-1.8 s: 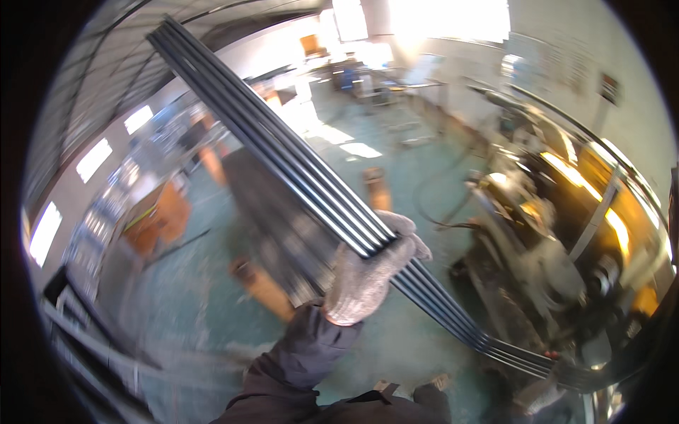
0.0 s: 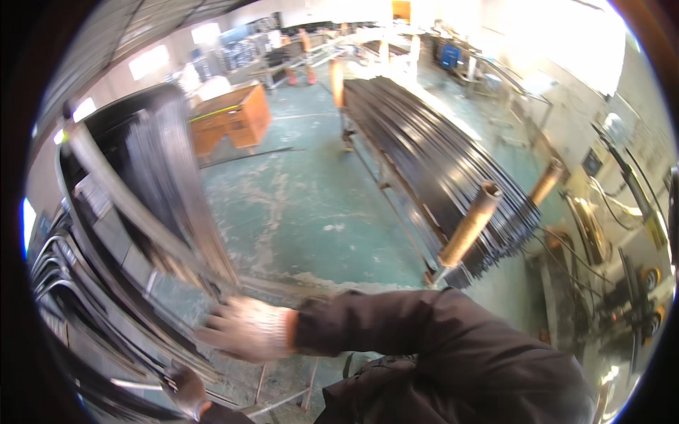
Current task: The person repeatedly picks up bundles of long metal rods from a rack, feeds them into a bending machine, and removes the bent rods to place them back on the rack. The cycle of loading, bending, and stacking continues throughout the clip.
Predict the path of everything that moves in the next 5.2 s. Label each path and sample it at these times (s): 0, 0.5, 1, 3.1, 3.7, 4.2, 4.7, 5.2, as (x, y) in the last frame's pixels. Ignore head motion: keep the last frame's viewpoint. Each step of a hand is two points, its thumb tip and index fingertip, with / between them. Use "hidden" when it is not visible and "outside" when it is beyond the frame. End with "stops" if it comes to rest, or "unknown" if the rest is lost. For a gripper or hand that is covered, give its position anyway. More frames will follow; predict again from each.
bundle of dark metal rods: hidden hidden (433, 168) (551, 297) (608, 307) (622, 323) (623, 322) (625, 317)
left hand: (165, 370)/(166, 365) (338, 264)/(341, 264) (496, 180)/(491, 177) (582, 191)/(582, 192) (607, 183)/(605, 186) (613, 214)/(614, 221) (608, 205)/(608, 209) (610, 209)/(612, 215)
right hand: (226, 342)/(207, 320) (487, 246)/(495, 235) (469, 244)/(473, 244) (595, 370)/(596, 372) (629, 342)/(627, 342) (636, 327)/(634, 325) (626, 330)/(623, 337) (631, 332)/(625, 330)

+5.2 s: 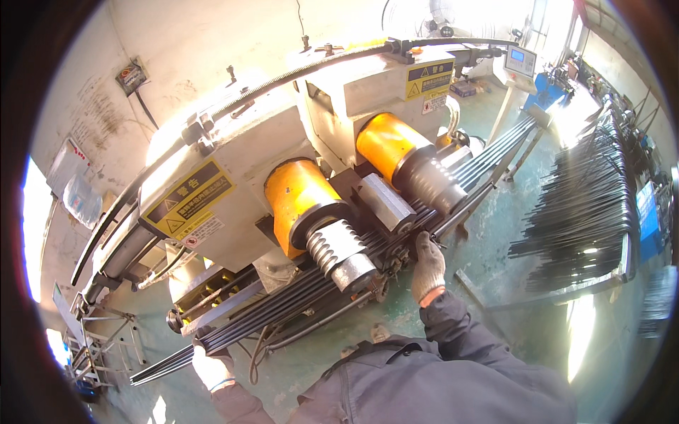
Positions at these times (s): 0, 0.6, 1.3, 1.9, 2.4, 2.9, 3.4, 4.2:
bundle of dark metal rods: (384, 246) (418, 218) (192, 358) (191, 332) (384, 234) stops
left hand: (193, 339)/(198, 328) (227, 327)/(238, 315) (139, 381)/(141, 372) (137, 385)/(144, 377) (233, 369)/(230, 364) (266, 358)/(266, 350) (214, 359)/(218, 346) (104, 329)/(107, 310)
right hand: (425, 232)/(410, 240) (422, 264)/(418, 264) (417, 330)/(417, 332) (400, 333)/(405, 342) (425, 304)/(427, 296) (412, 298)/(416, 302) (420, 264)/(418, 258) (406, 208)/(398, 204)

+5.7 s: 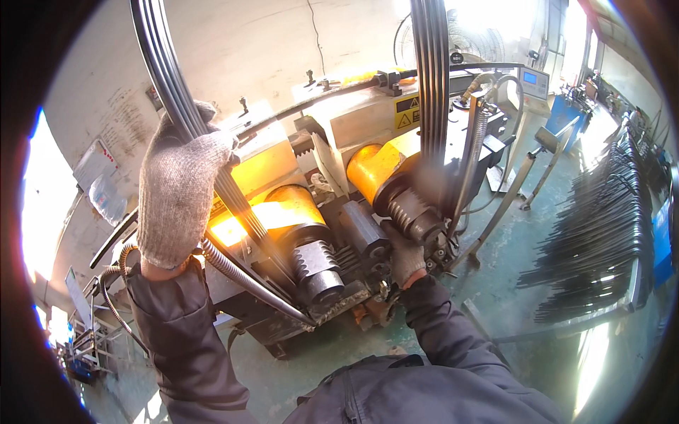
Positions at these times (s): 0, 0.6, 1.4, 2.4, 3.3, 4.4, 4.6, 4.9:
bundle of dark metal rods: (361, 265) (360, 261) (362, 259) (364, 258) (418, 371) hidden hidden hidden
left hand: (219, 137)/(213, 116) (218, 135)/(214, 118) (199, 172)/(196, 140) (200, 171)/(191, 147) unknown
right hand: (385, 229)/(383, 227) (385, 227)/(382, 225) (381, 238)/(380, 234) (379, 241)/(375, 235) (409, 326)/(403, 332) unknown

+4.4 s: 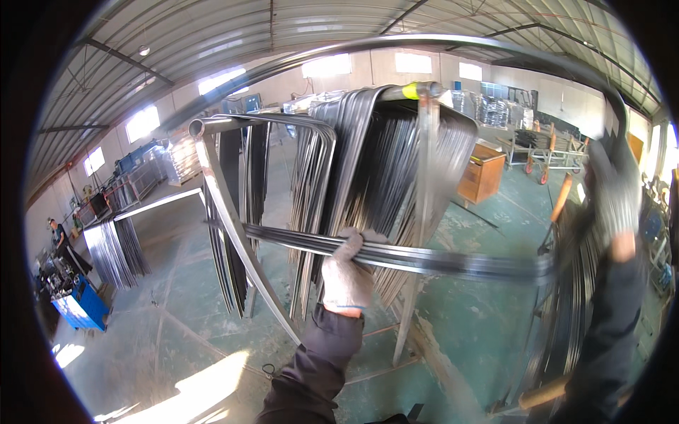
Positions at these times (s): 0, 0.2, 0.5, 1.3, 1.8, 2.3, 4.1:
bundle of dark metal rods: (594, 217) (472, 113) (288, 143) hidden hidden hidden hidden
left hand: (357, 240)/(358, 235) (306, 219)/(310, 214) (278, 250)/(282, 243) (497, 328)/(495, 328) (598, 350)/(597, 347) (602, 353)/(604, 348) unknown
right hand: (593, 142)/(594, 153) (437, 64)/(447, 52) (317, 172)/(318, 153) (557, 422)/(571, 418) (580, 403)/(588, 410) (577, 408)/(579, 411) unknown

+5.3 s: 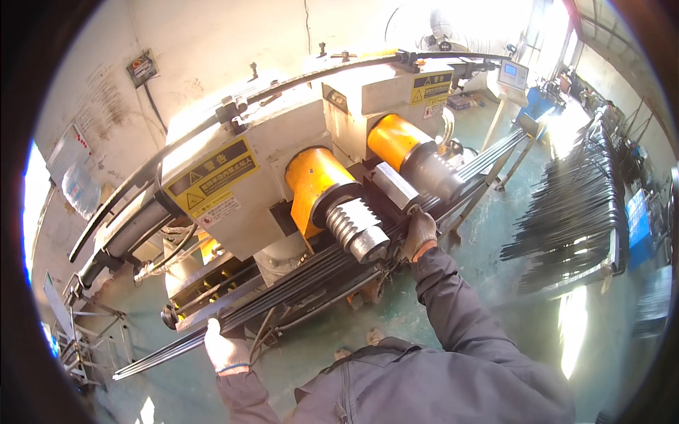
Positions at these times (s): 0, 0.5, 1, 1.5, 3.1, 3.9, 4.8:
bundle of dark metal rods: (384, 235) (391, 231) (396, 236) (399, 212) (395, 219) (395, 219) (387, 226)
left hand: (206, 319)/(215, 309) (210, 316)/(217, 305) (217, 322)/(219, 313) (221, 322)/(227, 309) (165, 380)/(170, 367) (241, 338)/(251, 331) (168, 320)/(168, 316)
right hand: (402, 212)/(400, 216) (414, 205)/(398, 222) (438, 256)/(428, 264) (410, 270)/(407, 277) (409, 302)/(411, 305) (419, 301)/(422, 303) (412, 207)/(398, 208)

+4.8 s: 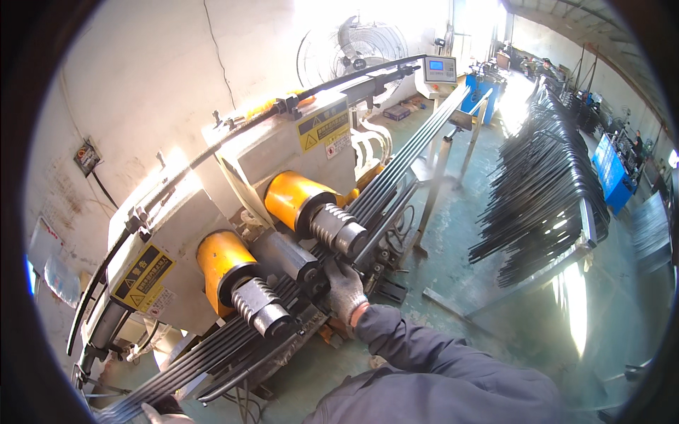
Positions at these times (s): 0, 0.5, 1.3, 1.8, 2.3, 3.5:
left hand: (148, 397)/(150, 393) (92, 323)/(88, 310) (151, 210)/(138, 198) (151, 211)/(137, 199) (151, 204)/(136, 203) (121, 231)/(113, 211)
right hand: (329, 260)/(319, 262) (315, 247)/(313, 243) (290, 246)/(282, 232) (274, 239)/(267, 226) (276, 240)/(271, 228) (308, 265)/(304, 254)

